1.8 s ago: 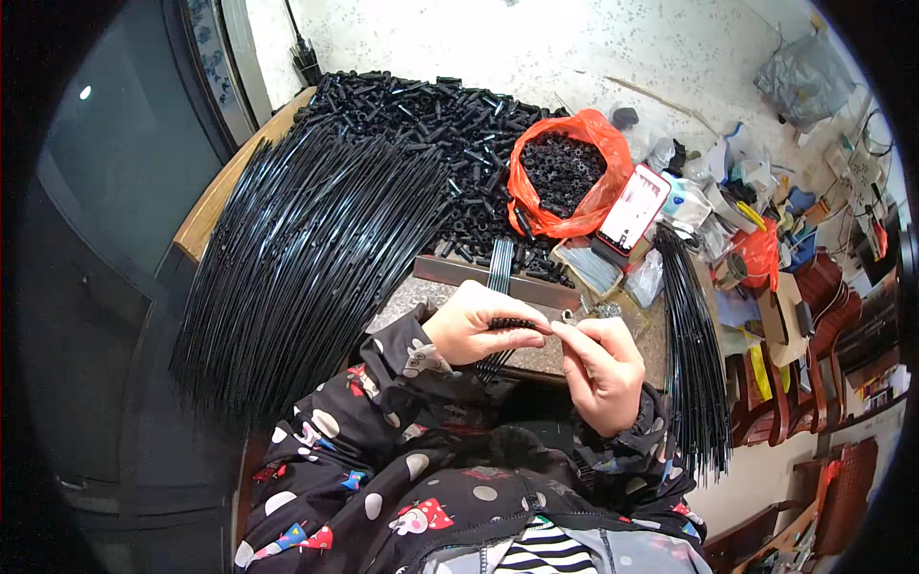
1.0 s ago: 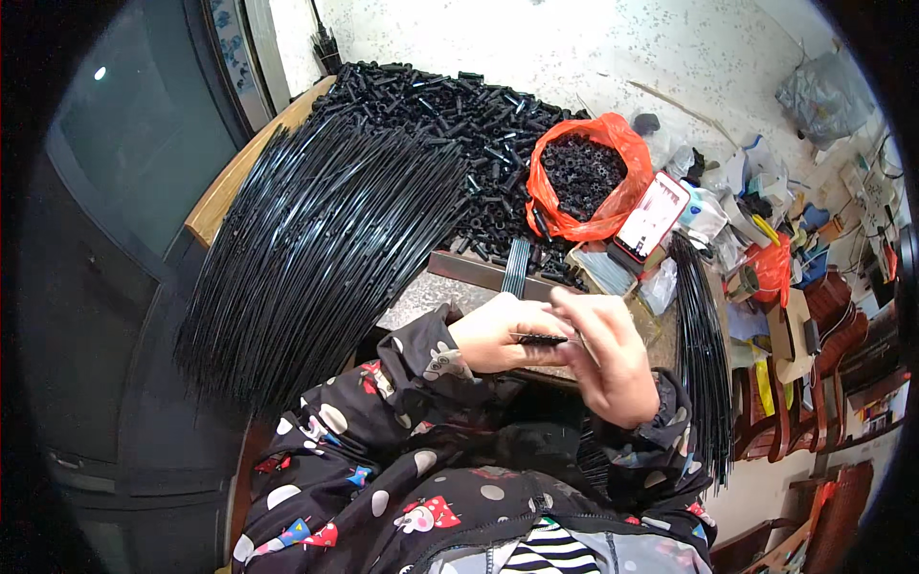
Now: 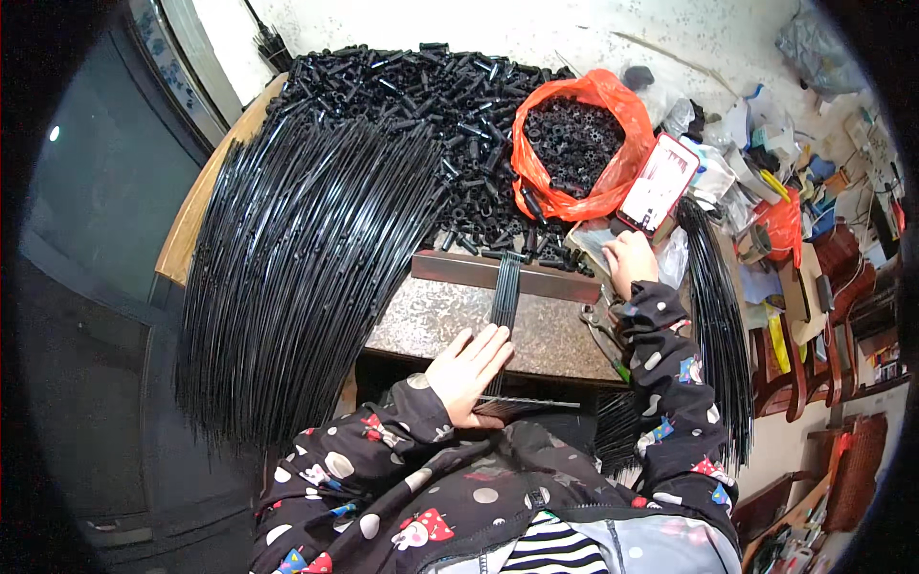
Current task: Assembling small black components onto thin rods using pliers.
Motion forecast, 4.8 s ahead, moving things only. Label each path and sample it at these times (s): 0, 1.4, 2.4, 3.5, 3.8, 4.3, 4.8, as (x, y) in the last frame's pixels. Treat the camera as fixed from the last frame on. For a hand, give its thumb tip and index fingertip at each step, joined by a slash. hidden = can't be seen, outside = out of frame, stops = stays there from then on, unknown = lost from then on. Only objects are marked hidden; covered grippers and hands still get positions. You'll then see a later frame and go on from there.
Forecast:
bundle of black umbrella ribs: (498, 352) (496, 367) (498, 367) (499, 363) (497, 365) (498, 376) (498, 377)
thin metal wire: (528, 402) (482, 467) (516, 454) (491, 455) (493, 460) (483, 484) (480, 511)
left hand: (499, 421)/(509, 346) (497, 421)/(508, 350) (499, 417)/(511, 349) (499, 420)/(513, 353) (499, 417)/(511, 351) (499, 426)/(513, 361) (493, 425)/(510, 364)
right hand: (607, 252)/(608, 248) (552, 283)/(543, 274) (573, 279)/(562, 269) (544, 270)/(538, 264) (562, 239)/(571, 235) (611, 255)/(613, 249) (570, 286)/(564, 276)

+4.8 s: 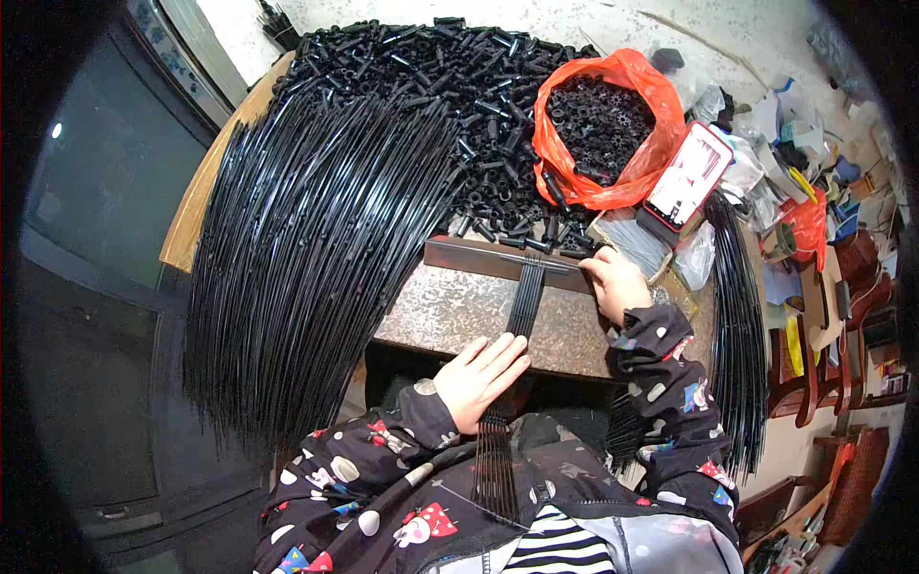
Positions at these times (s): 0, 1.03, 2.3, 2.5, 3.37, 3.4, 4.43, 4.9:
bundle of black umbrella ribs: (510, 370) hidden (485, 374) (464, 349) (519, 425) (520, 440) (515, 418) (507, 433)
long black plastic runner: hidden hidden hidden hidden hidden hidden (446, 128) (457, 197)
thin metal wire: (543, 264) (519, 255) (554, 343) (563, 369) hidden hidden hidden hidden
right hand: (589, 276)/(583, 265) (579, 267)/(565, 254) (595, 455)/(586, 394) (535, 334)/(488, 361) (535, 372)/(510, 360) (541, 382)/(516, 362) (553, 328)/(537, 327) (534, 339)/(525, 333)

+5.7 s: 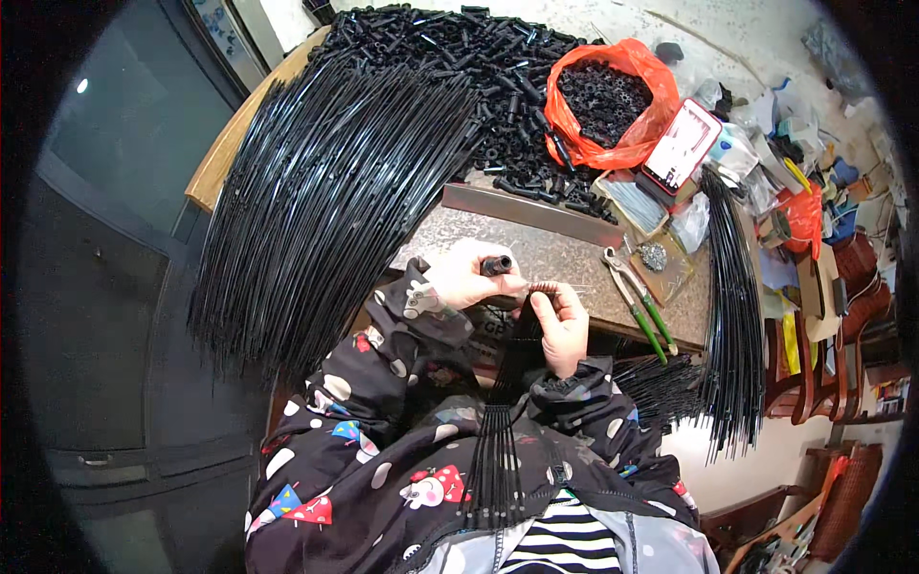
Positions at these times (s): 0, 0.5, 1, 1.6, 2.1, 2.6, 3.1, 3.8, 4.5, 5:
long black plastic runner: (495, 267) (467, 277) (466, 273) (463, 267) (459, 276) (461, 283) (465, 290) stops
short black plastic notch piece: hidden (511, 276) (514, 278) (513, 273) (509, 277) (511, 278) (510, 282) (505, 293) (498, 302) (502, 307)
thin metal wire: (546, 286) (548, 283) (549, 282) (542, 281) (540, 281) (540, 279) (524, 287) (517, 301) (510, 305) (517, 307)
left hand: (521, 284)/(522, 283) (503, 293)/(516, 274) (503, 294)/(512, 278) (501, 287)/(510, 270) (498, 294)/(503, 268) (504, 297)/(509, 274) (507, 305)/(510, 284) (492, 314)/(496, 305) (488, 318)/(488, 308) (485, 318)/(491, 309)

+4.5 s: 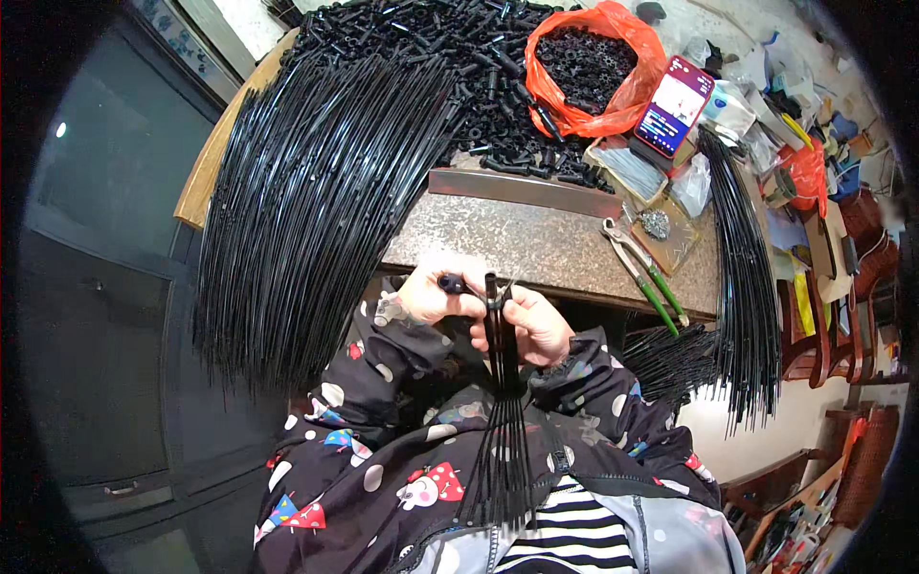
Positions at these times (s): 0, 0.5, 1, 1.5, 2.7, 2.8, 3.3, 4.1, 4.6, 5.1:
bundle of black umbrella ribs: (507, 387) (508, 392) (511, 392) (510, 394) (500, 391) (502, 394) (499, 391) (522, 394) (501, 318) (487, 333)
long black plastic runner: (452, 284) (457, 283) (509, 245) (512, 248) (527, 263) (533, 263) (537, 275) (526, 352) (534, 255) (511, 275)
thin metal wire: (504, 293) (512, 294) (538, 276) hidden hidden hidden hidden hidden hidden hidden
left hand: (483, 309)/(482, 299) (480, 309)/(485, 299) (517, 256)/(528, 239) (526, 259)/(495, 249) (520, 313)/(514, 278) (524, 307)/(520, 282) (511, 313)/(503, 308) (503, 361)/(509, 345) (532, 303)/(530, 262) (509, 333)/(518, 280)
right hand: (504, 305)/(483, 303) (502, 313)/(489, 311) (521, 299)/(514, 302) (519, 296)/(510, 297) (527, 301)/(511, 277) (534, 304)/(517, 283) (538, 316)/(519, 307) (518, 363)/(501, 356) (523, 304)/(532, 283) (509, 319)/(525, 299)

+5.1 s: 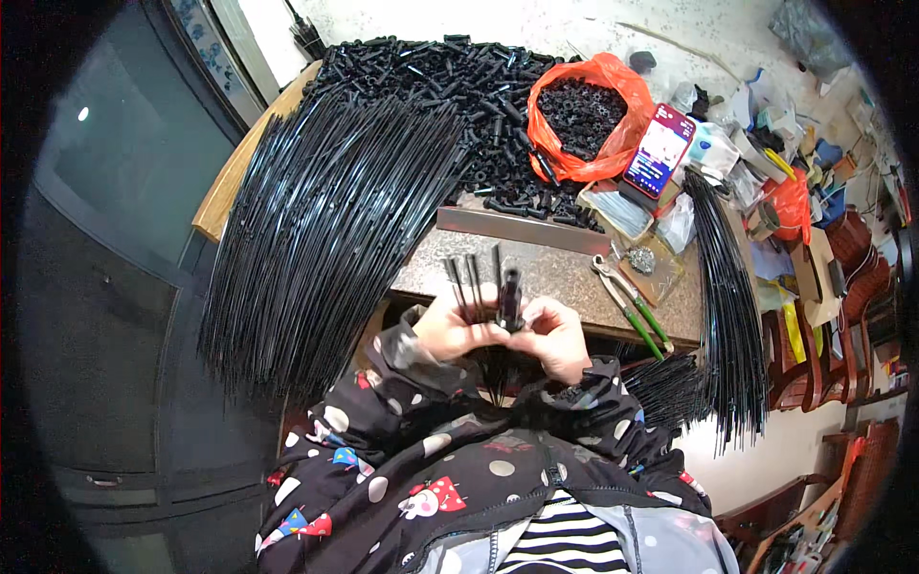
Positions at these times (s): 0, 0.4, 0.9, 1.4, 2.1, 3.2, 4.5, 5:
bundle of black umbrella ribs: (488, 352) (499, 329) (497, 297) (447, 276) (460, 259) (448, 269) (454, 266) (446, 284)
green-handled pliers: (629, 301) (629, 301) (629, 301) (628, 299) (591, 322) (566, 318) (538, 343) (553, 346)
long black plastic runner: (511, 300) (513, 281) (504, 285) (452, 254) (477, 231) (465, 236) (464, 223) (455, 246)
left hand: (508, 350)/(517, 305) (527, 326)/(521, 306) (530, 313)/(527, 305) (504, 278)/(495, 272) (536, 319)/(494, 198) (515, 333)/(493, 244) (534, 290)/(515, 250) (528, 304)/(503, 261)
right hand: (508, 340)/(523, 322) (512, 322)/(524, 315) (516, 320)/(527, 300) (629, 326)/(642, 295) (614, 391)/(623, 365) (588, 351)/(600, 307) (520, 407)/(509, 392) (539, 386)/(538, 362)

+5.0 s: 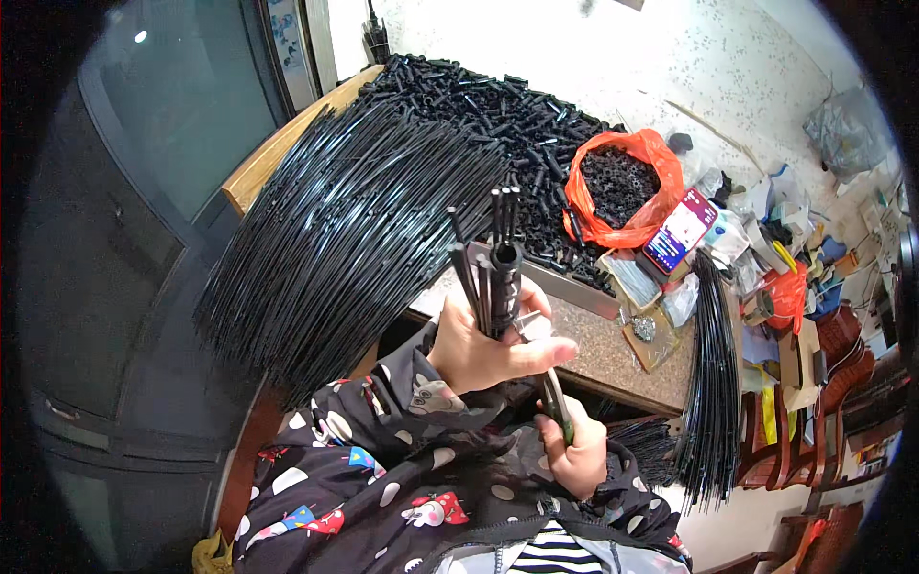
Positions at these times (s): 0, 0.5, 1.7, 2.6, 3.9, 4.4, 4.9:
bundle of black umbrella ribs: (488, 316) (494, 311) (502, 299) (507, 292) (508, 292) (504, 303) (509, 316)
green-handled pliers: (553, 390) (547, 391) (552, 399) (559, 388) (532, 381) (618, 314) (654, 312)
long black plastic runner: (504, 284) (509, 286) (525, 280) (521, 278) (511, 273) (507, 298) (517, 311)
left hand: (557, 348)/(543, 306) (540, 326)/(522, 298) (510, 326)/(526, 292) (552, 367)/(542, 289) (567, 328)/(549, 296) (550, 344)/(553, 295) (558, 354)/(549, 312)
right hand: (538, 424)/(542, 402) (545, 432)/(544, 403) (591, 425)/(566, 442) (569, 438)/(558, 428) (513, 422)/(509, 420) (631, 339)/(637, 324) (639, 334)/(652, 329)

